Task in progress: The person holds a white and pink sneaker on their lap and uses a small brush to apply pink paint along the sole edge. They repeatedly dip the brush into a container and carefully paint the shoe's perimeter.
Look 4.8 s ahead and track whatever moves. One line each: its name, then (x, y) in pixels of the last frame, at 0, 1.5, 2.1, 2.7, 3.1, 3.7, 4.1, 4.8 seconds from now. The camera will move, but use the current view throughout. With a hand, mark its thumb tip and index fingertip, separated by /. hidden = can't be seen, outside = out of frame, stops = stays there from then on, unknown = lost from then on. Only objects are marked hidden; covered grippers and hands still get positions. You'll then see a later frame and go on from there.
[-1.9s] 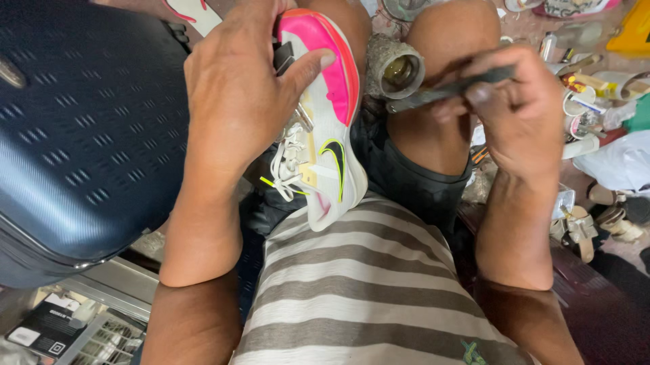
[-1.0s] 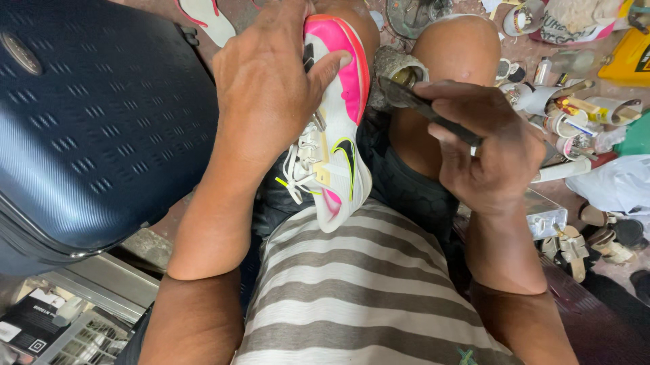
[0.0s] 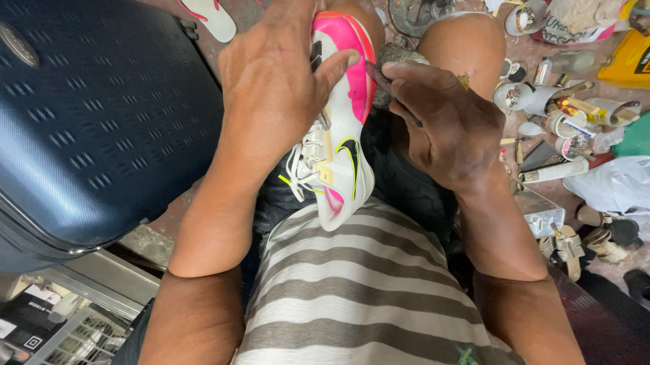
white and pink sneaker: (339, 122) (340, 124) (343, 122) (348, 120) (339, 127) stops
flat dark applicator tool: (393, 94) (394, 108) (522, 79) (432, 80) (495, 86) (453, 103) (403, 85) (392, 96)
left hand: (345, 58)/(320, 4) (350, 62)/(315, 9) (347, 65)/(321, 26) (353, 60)/(320, 16) (351, 61)/(313, 9) (350, 70)/(312, 19) (348, 69)/(309, 10) (351, 67)/(311, 6)
right hand: (387, 98)/(397, 82) (393, 102)/(398, 102) (522, 88)/(553, 71) (438, 86)/(433, 73) (512, 96)/(524, 86) (481, 100)/(503, 96) (401, 72)/(426, 73) (409, 93)/(406, 86)

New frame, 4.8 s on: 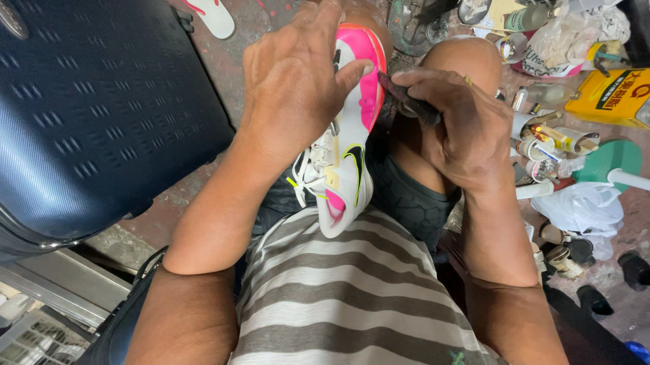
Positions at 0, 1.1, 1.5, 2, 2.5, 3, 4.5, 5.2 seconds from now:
white and pink sneaker: (348, 130) (350, 128) (351, 127) (358, 128) (362, 127) (359, 125) (355, 125) (358, 130)
flat dark applicator tool: (408, 98) (403, 95) (411, 93) (414, 86) (427, 76) (448, 96) (414, 104) (444, 93)
left hand: (367, 69)/(338, 5) (372, 63)/(344, 8) (369, 69)/(344, 15) (376, 73)/(352, 17) (382, 76)/(358, 16) (375, 72)/(349, 18) (370, 67)/(348, 12) unknown
right hand: (422, 97)/(425, 89) (430, 109)/(419, 93) (393, 96)/(428, 91) (393, 83)/(434, 86) (402, 68)/(446, 66) (427, 97)/(476, 94) (400, 100)/(430, 92) (408, 109)/(424, 80)

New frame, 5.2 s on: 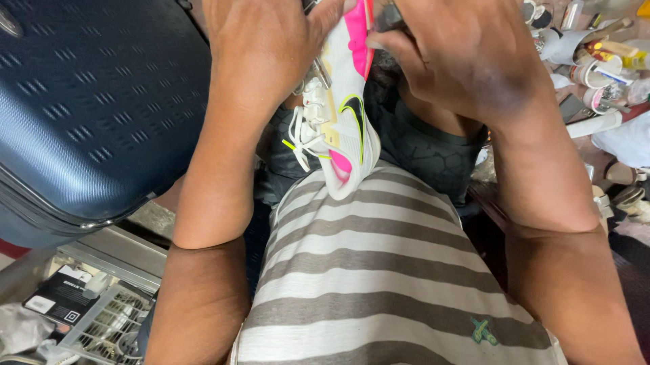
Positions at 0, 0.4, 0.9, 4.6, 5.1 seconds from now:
flat dark applicator tool: (425, 17) (450, 3) (435, 17) (406, 49) (393, 61)
right hand: (390, 48)/(400, 6) (463, 12)/outside (440, 32)/(444, 17) (392, 58)/(401, 43) (378, 69)/(390, 53)

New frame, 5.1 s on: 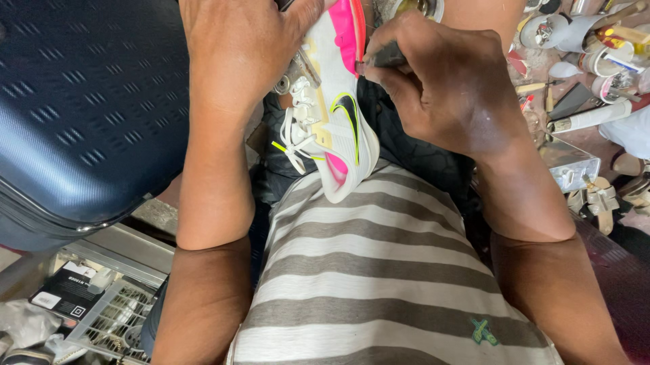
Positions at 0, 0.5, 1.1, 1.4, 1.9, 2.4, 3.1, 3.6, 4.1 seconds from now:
white and pink sneaker: (330, 88) (328, 88) (309, 74) (304, 64) (286, 79) (365, 69) (343, 102) (337, 107) (334, 110)
thin wooden stick: hidden hidden hidden hidden hidden outside outside (571, 46) (524, 72)
right hand: (370, 67)/(383, 51) (587, 52)/(593, 43) (442, 98)/(448, 92) (458, 13)/(464, 10) unknown

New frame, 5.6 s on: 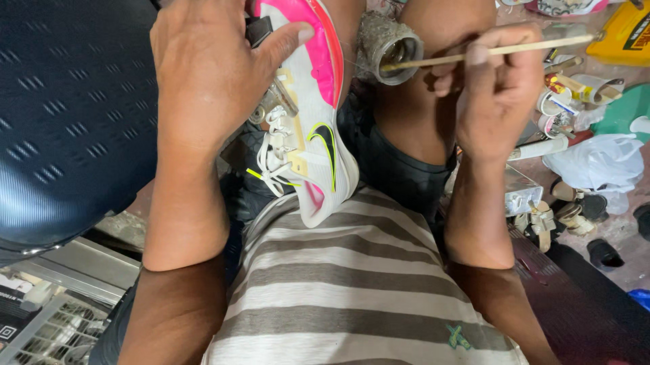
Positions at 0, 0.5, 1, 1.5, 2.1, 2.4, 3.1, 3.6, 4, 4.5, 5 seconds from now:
white and pink sneaker: (310, 109) (313, 109) (313, 110) (315, 109) (319, 110) (321, 113) (322, 112) (321, 113) (318, 111) (320, 116) (323, 115)
thin wooden stick: (487, 52) (481, 63) (390, 47) (360, 50) (352, 40) (351, 61) (356, 67) (361, 65) (403, 47) (499, 65) (442, 64)
left hand: (293, 37)/(250, 4) (301, 35)/outside (300, 38)/outside (305, 39)/(263, 5) (306, 39)/(267, 3) (313, 41)/(267, 12) (313, 42)/(271, 15) (310, 41)/(271, 23) (306, 38)/(267, 14) (308, 47)/(272, 16) (309, 48)/(272, 19)
right hand: (478, 39)/(475, 46) (489, 57)/(480, 66) (415, 25)/(398, 59) (380, 26)/(376, 54) (388, 20)/(397, 34) (368, 31)/(370, 48) (367, 34)/(367, 58) (375, 40)/(365, 64) (459, 26)/(444, 36) (476, 69)/(474, 62) (430, 64)/(430, 58)

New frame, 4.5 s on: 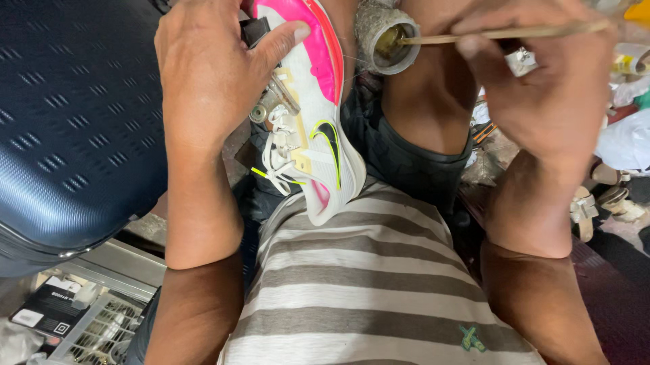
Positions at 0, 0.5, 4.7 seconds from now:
thin wooden stick: (503, 33) (441, 40) (406, 69)
right hand: (478, 41)/(474, 34) (427, 41)/(426, 35) (385, 68)/(383, 78)

